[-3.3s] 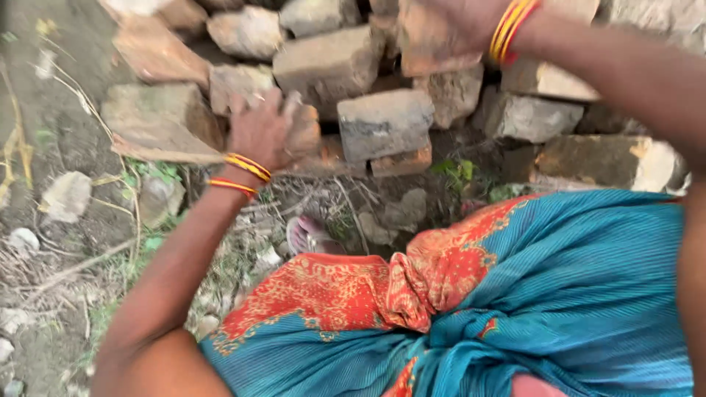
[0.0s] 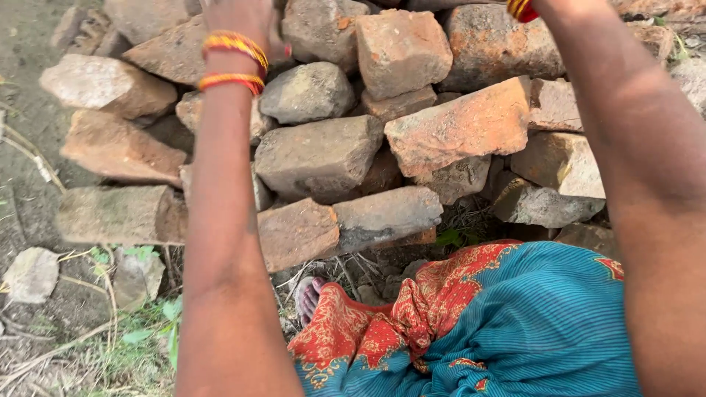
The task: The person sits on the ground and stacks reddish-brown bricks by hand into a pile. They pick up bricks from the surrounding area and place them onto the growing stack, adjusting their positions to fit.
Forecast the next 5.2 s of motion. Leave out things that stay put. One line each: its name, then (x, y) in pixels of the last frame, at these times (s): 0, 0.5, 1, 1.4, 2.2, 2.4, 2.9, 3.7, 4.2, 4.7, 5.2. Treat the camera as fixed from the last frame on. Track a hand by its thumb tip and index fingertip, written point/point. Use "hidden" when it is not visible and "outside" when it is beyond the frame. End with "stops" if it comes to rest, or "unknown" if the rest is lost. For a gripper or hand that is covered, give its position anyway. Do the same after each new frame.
small tan-orange half brick: (293, 234) (293, 234) (293, 234) (293, 234) (293, 234) (297, 243) (290, 234) (312, 245) (311, 248) (297, 254) (299, 253)

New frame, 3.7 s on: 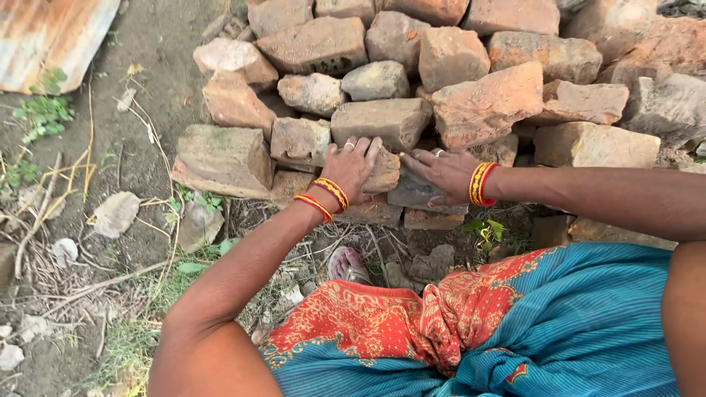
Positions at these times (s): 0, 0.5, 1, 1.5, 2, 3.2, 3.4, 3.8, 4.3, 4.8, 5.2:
salmon wedge-shaped brick: (237, 105) (237, 105) (237, 105) (237, 105) (237, 105) (237, 105) (246, 108) (241, 106) (254, 111) (262, 113) (246, 107)
left hand: (367, 203)/(377, 134) (367, 199)/(374, 141) (367, 199)/(366, 130) (298, 154)/(316, 106) (308, 166)/(312, 123) (233, 119)/(245, 85) (263, 102)/(261, 88) (260, 116)/(260, 112) (252, 122)/(258, 102) (277, 138)/(271, 98) (271, 174)/(251, 120)
right hand: (435, 206)/(405, 151) (437, 207)/(402, 157) (440, 205)/(404, 159) (402, 149)/(383, 115) (391, 149)/(351, 109) (402, 145)/(363, 110) (399, 143)/(358, 108) (388, 150)/(357, 113) stops

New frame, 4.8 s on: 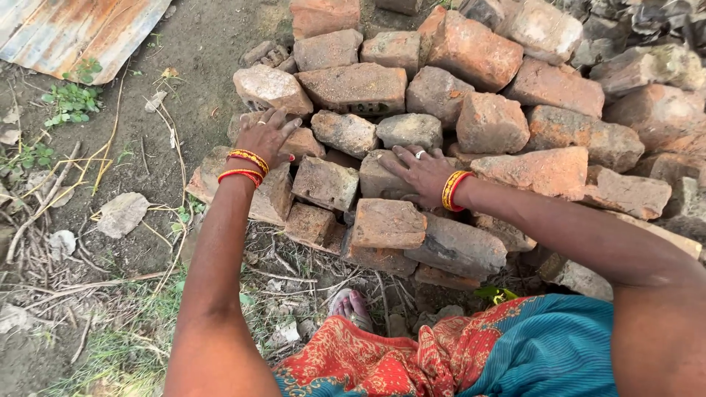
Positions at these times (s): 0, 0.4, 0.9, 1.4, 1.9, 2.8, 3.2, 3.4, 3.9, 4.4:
left hand: (293, 161)/(296, 120) (281, 201)/(272, 141) (268, 209)/(278, 160) (260, 206)/(276, 151) (267, 212)/(282, 154) (249, 204)/(259, 144) (278, 186)/(293, 138) (253, 210)/(258, 143) (236, 190)/(260, 156) (233, 211)/(253, 147)
right hand: (405, 201)/(381, 157) (404, 198)/(381, 156) (405, 198)/(381, 156) (403, 197)/(383, 155) (409, 197)/(382, 154) (423, 200)/(381, 154) (426, 197)/(384, 149) (417, 197)/(382, 151) (409, 198)/(378, 158) (411, 201)/(380, 159)

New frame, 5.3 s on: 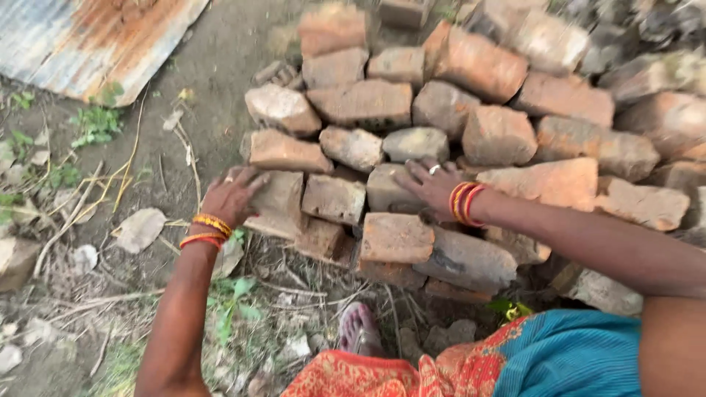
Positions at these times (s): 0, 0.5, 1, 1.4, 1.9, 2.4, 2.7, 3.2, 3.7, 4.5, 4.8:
large tapered orange brick: (541, 185) (541, 185) (541, 185) (541, 185) (541, 185) (560, 164) (548, 168) (539, 170) (545, 174) (546, 168) (551, 164)
left hand: (255, 213)/(269, 168) (266, 220)/(276, 166) (305, 211)/(304, 155) (405, 210)/(416, 165) (437, 210)/(443, 172) (497, 210)/(507, 137) (486, 197)/(500, 145) (475, 187)/(514, 141) (486, 192)/(506, 141) (491, 196)/(515, 140) (512, 206)/(525, 149)
right hand: (431, 212)/(393, 170) (429, 210)/(394, 167) (434, 215)/(400, 178) (468, 209)/(434, 186) (524, 212)/(489, 191) (561, 200)/(561, 122) (533, 207)/(523, 134) (519, 210)/(533, 140) (534, 200)/(525, 137) (582, 169)/(584, 130) (570, 193)/(583, 145)

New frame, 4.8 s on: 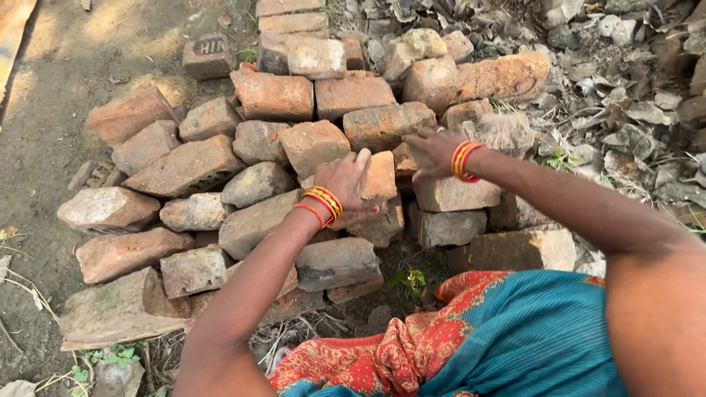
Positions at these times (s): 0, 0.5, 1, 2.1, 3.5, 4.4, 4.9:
rough grey brick chunk: (502, 133) (502, 133) (502, 133) (502, 133) (479, 138) (483, 143) (482, 162)
left hand: (376, 215)/(362, 162) (379, 213)/(364, 161) (369, 219)/(360, 166) (380, 205)/(360, 157) (372, 204)/(355, 146) (363, 203)/(346, 148) (368, 210)/(345, 161)
right hand: (417, 179)/(407, 136) (419, 176)/(411, 143) (413, 181)/(393, 140) (423, 156)/(407, 116) (471, 163)/(455, 110) (493, 162)/(468, 121) (472, 165)/(464, 125)

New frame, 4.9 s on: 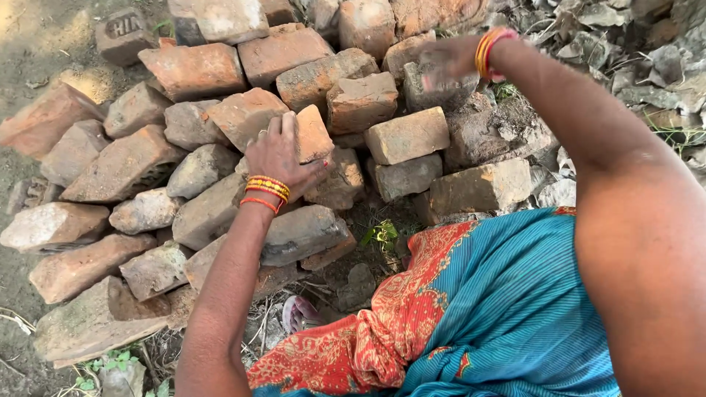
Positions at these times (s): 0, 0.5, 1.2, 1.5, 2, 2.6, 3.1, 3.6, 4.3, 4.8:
large tapered orange brick: (303, 141) (302, 143) (301, 140) (300, 140) (301, 141) (304, 132) (306, 133) (307, 131) (308, 126) (309, 134)
rough grey brick chunk: (437, 84) (418, 50) stops
small brown brick piece: (408, 53) (400, 47) (382, 37) (386, 30) (387, 28) (391, 26) (391, 37) (395, 28) stops
left hand: (327, 164)/(288, 116) (330, 165)/(284, 113) (328, 165)/(284, 111) (326, 164)/(284, 112) (326, 165)/(284, 112) (329, 158)/(288, 104) (329, 160)/(288, 105) (328, 158)/(289, 104) (330, 155)/(289, 99) (328, 165)/(296, 109)
right hand: (432, 89)/(416, 44) (403, 68)/(403, 36) (400, 58)/(401, 46) (395, 63)/(401, 42) (400, 54)/(373, 46) (401, 46)/(379, 49) (406, 65)/(387, 57) (399, 54)/(388, 39) (333, 81)/(333, 55) (372, 95)/(333, 76)

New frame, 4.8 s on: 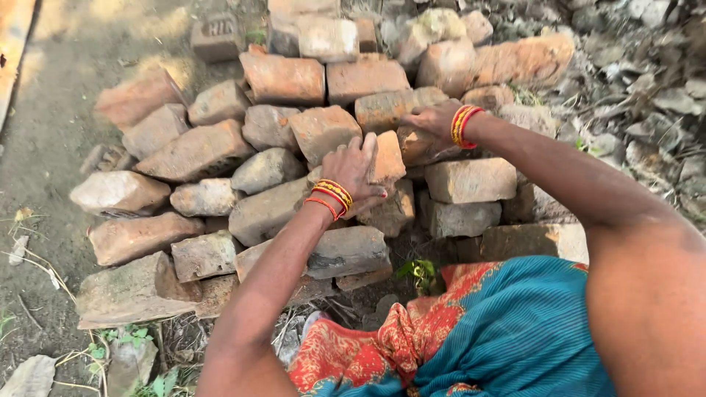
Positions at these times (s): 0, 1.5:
chipped pinkish-brown brick: (428, 141) (437, 126)
left hand: (384, 196)/(369, 139) (369, 193)/(368, 139)
right hand: (433, 142)/(401, 118) (452, 136)/(436, 98)

